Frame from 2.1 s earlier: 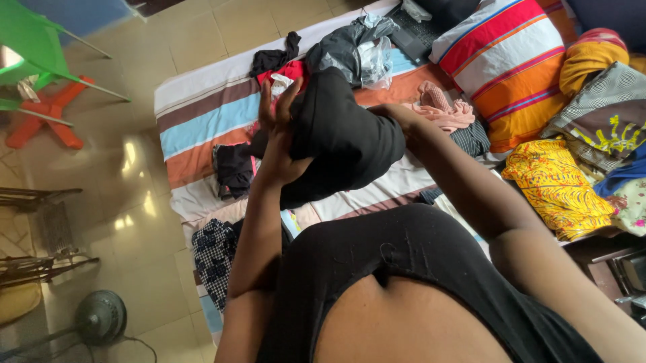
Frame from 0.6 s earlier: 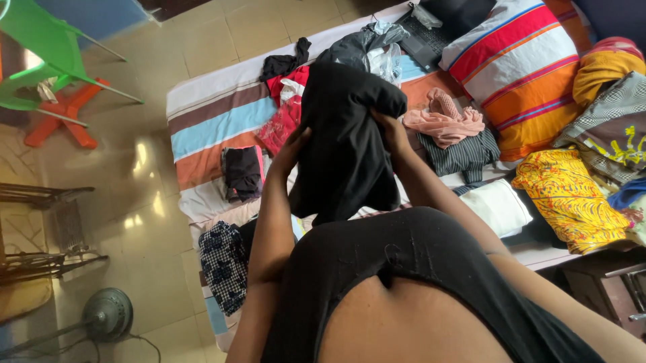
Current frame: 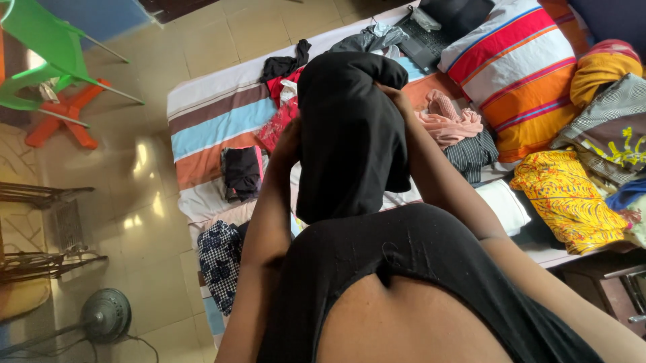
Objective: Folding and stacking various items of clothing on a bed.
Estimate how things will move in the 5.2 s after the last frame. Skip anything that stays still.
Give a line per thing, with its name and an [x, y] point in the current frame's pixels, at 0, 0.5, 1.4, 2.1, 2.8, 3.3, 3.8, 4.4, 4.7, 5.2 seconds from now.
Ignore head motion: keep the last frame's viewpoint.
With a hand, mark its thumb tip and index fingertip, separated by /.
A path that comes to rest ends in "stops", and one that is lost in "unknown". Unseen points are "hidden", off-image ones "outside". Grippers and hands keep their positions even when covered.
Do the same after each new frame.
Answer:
plain black garment: [350, 133] [349, 104] [326, 137] [337, 150] [323, 154] [336, 145] [321, 143] [313, 144] [316, 135] [312, 124]
left hand: [311, 131]/[307, 115] [300, 132]/[329, 125] [297, 130]/[309, 121] [305, 130]/[303, 126] [291, 143]/[298, 132] [286, 129]/[295, 128] [299, 148]/[314, 135] [315, 217]/[303, 173] [317, 212]/[306, 172] [314, 207]/[313, 190]
right hand: [380, 85]/[373, 85] [371, 94]/[367, 87] [379, 142]/[343, 115] [363, 139]/[354, 128] [361, 130]/[354, 134] [363, 125]/[356, 131] [344, 127]/[329, 137] [334, 130]/[319, 138] [337, 118]/[320, 128] [345, 103]/[324, 110]

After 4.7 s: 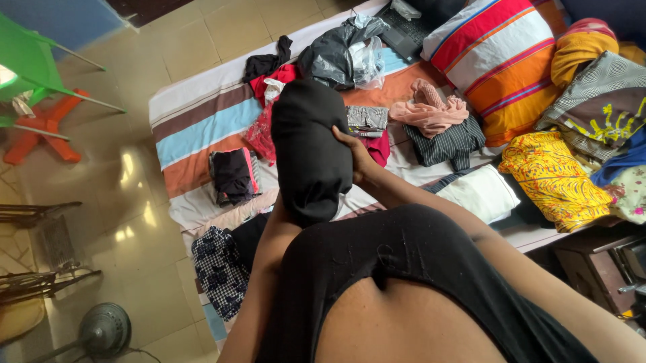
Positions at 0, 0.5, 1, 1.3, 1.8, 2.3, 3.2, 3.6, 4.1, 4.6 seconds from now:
plain black garment: [311, 149] [307, 137] [304, 142] [306, 144] [327, 152] [327, 149] [348, 115] [334, 121] [335, 131] [331, 146]
left hand: [317, 229]/[303, 188] [313, 221]/[311, 204] [311, 222]/[306, 204] [308, 226]/[300, 203] [296, 97]/[295, 106] [297, 81]/[299, 96] [315, 153]/[311, 143] [297, 137]/[291, 131] [341, 171]/[331, 146] [319, 140]/[308, 121]
right hand: [332, 129]/[314, 140] [339, 114]/[318, 121] [327, 121]/[320, 126] [336, 121]/[351, 126] [347, 132]/[337, 135] [353, 131]/[341, 138] [365, 130]/[387, 117] [354, 140]/[355, 134] [354, 145]/[351, 143] [345, 152]/[341, 148]

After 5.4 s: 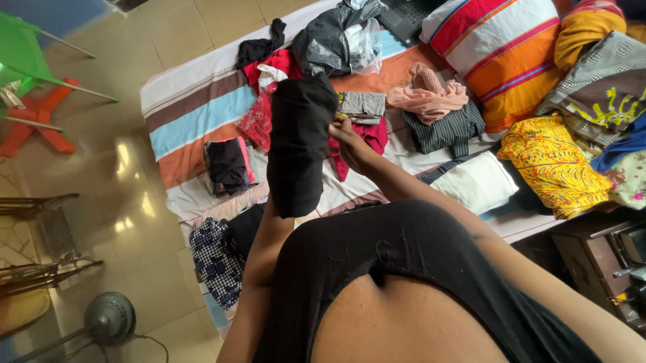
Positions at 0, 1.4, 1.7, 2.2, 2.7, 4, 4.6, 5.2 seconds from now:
plain black garment: [300, 144] [334, 114] [334, 113] [340, 109] [332, 134] [331, 141] [333, 139] [339, 153]
left hand: [291, 135]/[304, 128] [314, 137]/[279, 135] [321, 144]/[314, 135] [325, 156]/[313, 136] [321, 120]/[295, 85] [298, 173]/[311, 150] [319, 171]/[315, 160] [318, 174]/[321, 168]
right hand: [334, 123]/[326, 118] [364, 109]/[358, 107] [364, 106]/[352, 106] [375, 102]/[353, 96] [349, 124]/[355, 113] [354, 116]/[354, 121] [354, 117]/[347, 128] [354, 130]/[350, 142]

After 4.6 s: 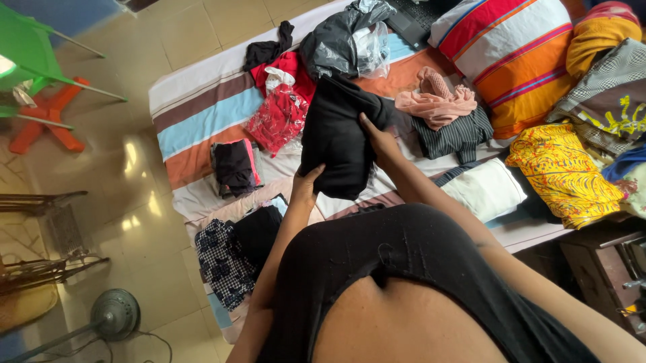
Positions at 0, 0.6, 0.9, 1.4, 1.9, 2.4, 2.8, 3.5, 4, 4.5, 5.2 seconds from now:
plain black garment: [339, 136] [344, 151] [356, 173] [343, 178] [303, 148] [291, 125] [286, 109] [282, 106] [292, 118] [304, 75] [304, 75]
dark pinstriped garment: [454, 134] [454, 134] [454, 134] [454, 134] [454, 134] [454, 134] [454, 134] [454, 134] [454, 134] [454, 134] [348, 124]
left hand: [323, 168]/[320, 157] [322, 171]/[326, 165] [335, 196]/[333, 197] [339, 212]/[334, 207] [324, 201]/[315, 199] [318, 184]/[289, 174] [325, 192]/[309, 161] [318, 194]/[311, 167] [322, 196]/[309, 166] [324, 188]/[307, 160] [311, 149]/[316, 150]
right hand: [362, 115]/[354, 125] [361, 128]/[356, 139] [370, 158]/[371, 166] [366, 190]/[376, 201] [339, 195]/[339, 194] [326, 185]/[325, 177] [321, 178]/[327, 163] [315, 193]/[316, 174] [322, 197]/[317, 178] [423, 128]/[446, 130] [359, 126]/[358, 124]

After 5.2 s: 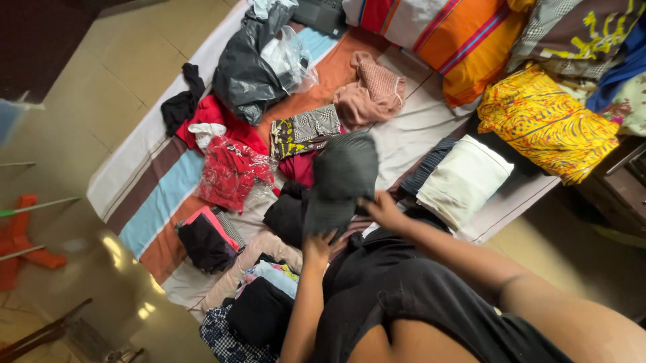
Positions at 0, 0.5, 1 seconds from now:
dark pinstriped garment: [341, 182] [310, 209] [304, 213]
left hand: [316, 230]/[319, 221] [295, 221]/[285, 201] [258, 213]/[238, 201]
right hand: [361, 198]/[357, 193] [361, 235]/[368, 196] [341, 244]/[331, 234]

